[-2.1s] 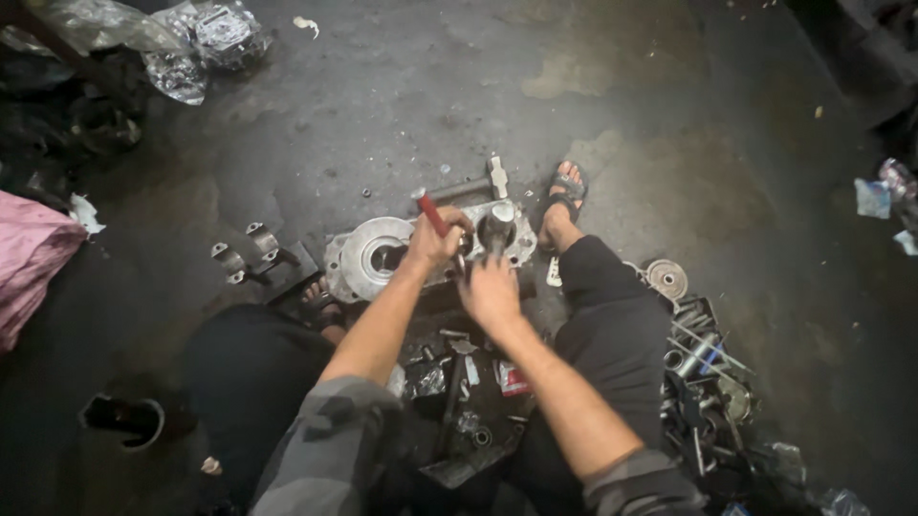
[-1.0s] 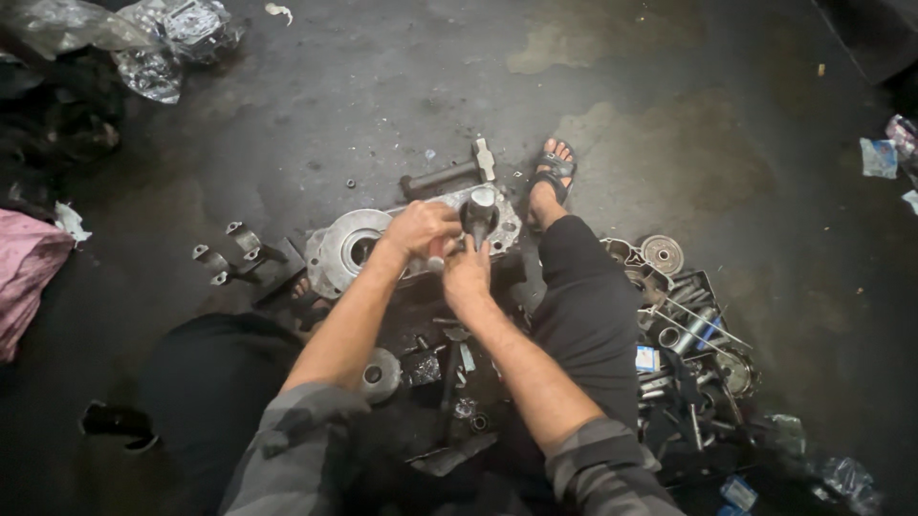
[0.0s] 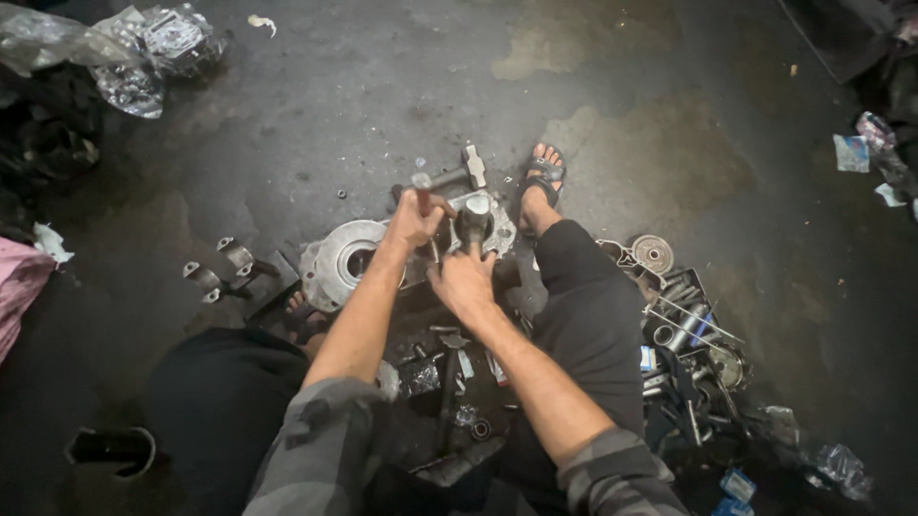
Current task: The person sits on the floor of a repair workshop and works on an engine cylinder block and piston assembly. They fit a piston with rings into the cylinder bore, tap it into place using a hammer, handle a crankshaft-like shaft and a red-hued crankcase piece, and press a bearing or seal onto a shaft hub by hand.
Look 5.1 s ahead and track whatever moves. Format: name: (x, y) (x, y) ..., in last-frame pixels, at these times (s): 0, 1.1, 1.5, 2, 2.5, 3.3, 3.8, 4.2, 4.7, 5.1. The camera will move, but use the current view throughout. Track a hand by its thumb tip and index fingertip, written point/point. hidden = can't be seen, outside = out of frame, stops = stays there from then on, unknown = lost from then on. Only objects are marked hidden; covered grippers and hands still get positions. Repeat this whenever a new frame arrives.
red chisel: (426, 205) (433, 215) (445, 211) (453, 208) (446, 202) (452, 204) (446, 199) (444, 196) (385, 177) (592, 206)
large sledge hammer: (475, 224) (479, 225) (502, 209) (740, 83) (511, 172) (774, 114) (465, 168) (518, 176) (481, 219) (477, 220)
left hand: (441, 210)/(454, 209) (450, 208)/(448, 209) (457, 208)/(449, 209) (462, 210)/(458, 207) (458, 211)/(463, 209) (460, 211)/(462, 210) (459, 201)/(457, 211) (457, 219)/(458, 217) (423, 194)/(434, 194) (487, 226)/(494, 203)
right hand: (431, 270)/(445, 264) (460, 252)/(498, 234) (491, 259)/(512, 242) (690, 63)/(736, 9) (510, 240)/(516, 226) (702, 129)/(717, 113) (487, 210)/(491, 213) (511, 213)/(517, 207) (476, 232)/(497, 222) (607, 189)/(589, 197)

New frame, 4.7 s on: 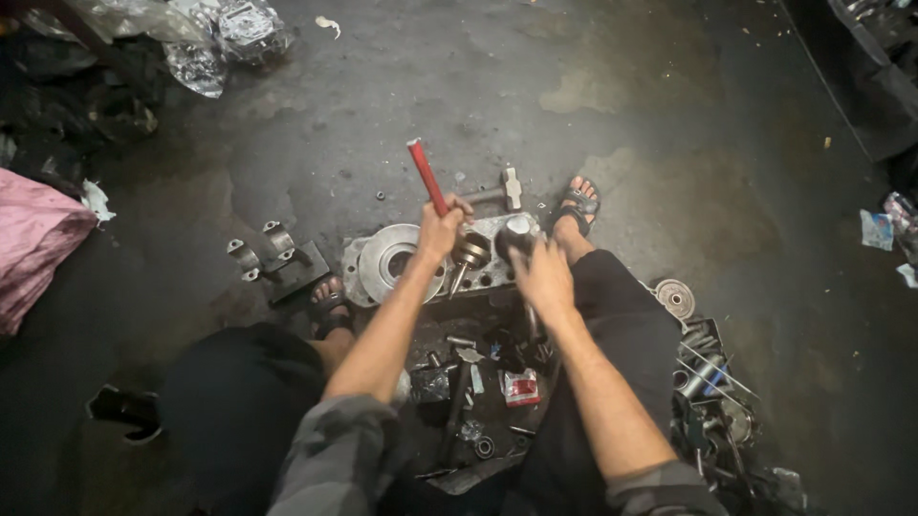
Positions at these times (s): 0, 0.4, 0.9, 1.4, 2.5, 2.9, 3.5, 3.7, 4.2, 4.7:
red chisel: (432, 186) (631, 243) (699, 473) hidden hidden hidden hidden hidden hidden hidden
crankshaft half with shaft: (470, 252) (470, 252) (475, 250) (371, 150) (409, 262) (424, 255) stops
round silver plate with holes: (396, 262) (396, 262) (396, 262) (396, 262) (407, 258) (420, 253) stops
left hand: (465, 207)/(476, 209) (526, 247)/(535, 226) (470, 230)/(474, 230) (334, 125)/(381, 109) (404, 314)/(382, 235) (427, 292)/(420, 225) (436, 295)/(415, 234) (437, 300)/(419, 244) (435, 285)/(416, 231) (387, 196)/(441, 219)
right hand: (510, 251)/(530, 244) (649, 228)/(630, 234) (682, 438)/(684, 444) (698, 261)/(709, 250) (496, 303)/(492, 287) (479, 342)/(473, 319) (442, 330)/(447, 321) (445, 333)/(447, 336) (408, 354)/(418, 336) (471, 260)/(473, 226)

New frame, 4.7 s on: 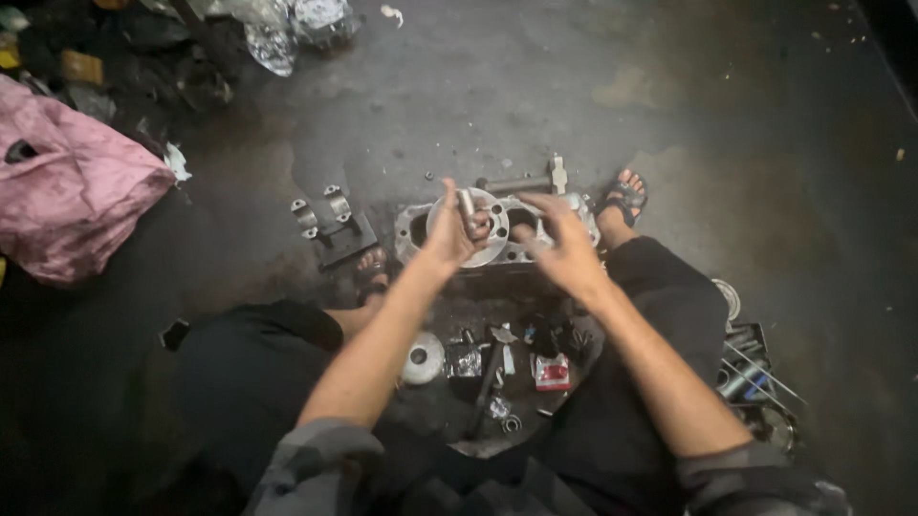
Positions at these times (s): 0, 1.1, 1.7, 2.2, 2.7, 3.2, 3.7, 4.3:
large sledge hammer: (562, 219) (560, 224) (567, 198) (498, 209) (495, 202) (505, 205) (505, 212) hidden
short steel pin: (466, 205) (480, 221) (484, 220) hidden hidden hidden hidden (492, 221)
left hand: (441, 168)/(489, 196) (486, 227)/(495, 210) (491, 230)/(500, 201) (485, 229)/(491, 200) (485, 230)/(496, 197) (487, 231)/(492, 201) (484, 228)/(492, 196) (502, 229)/(503, 199)
right hand: (518, 232)/(523, 200) (543, 247)/(580, 236) (547, 231)/(564, 226) (500, 247)/(515, 225) (497, 243)/(512, 219) (495, 239)/(509, 227) (499, 237)/(508, 240) outside

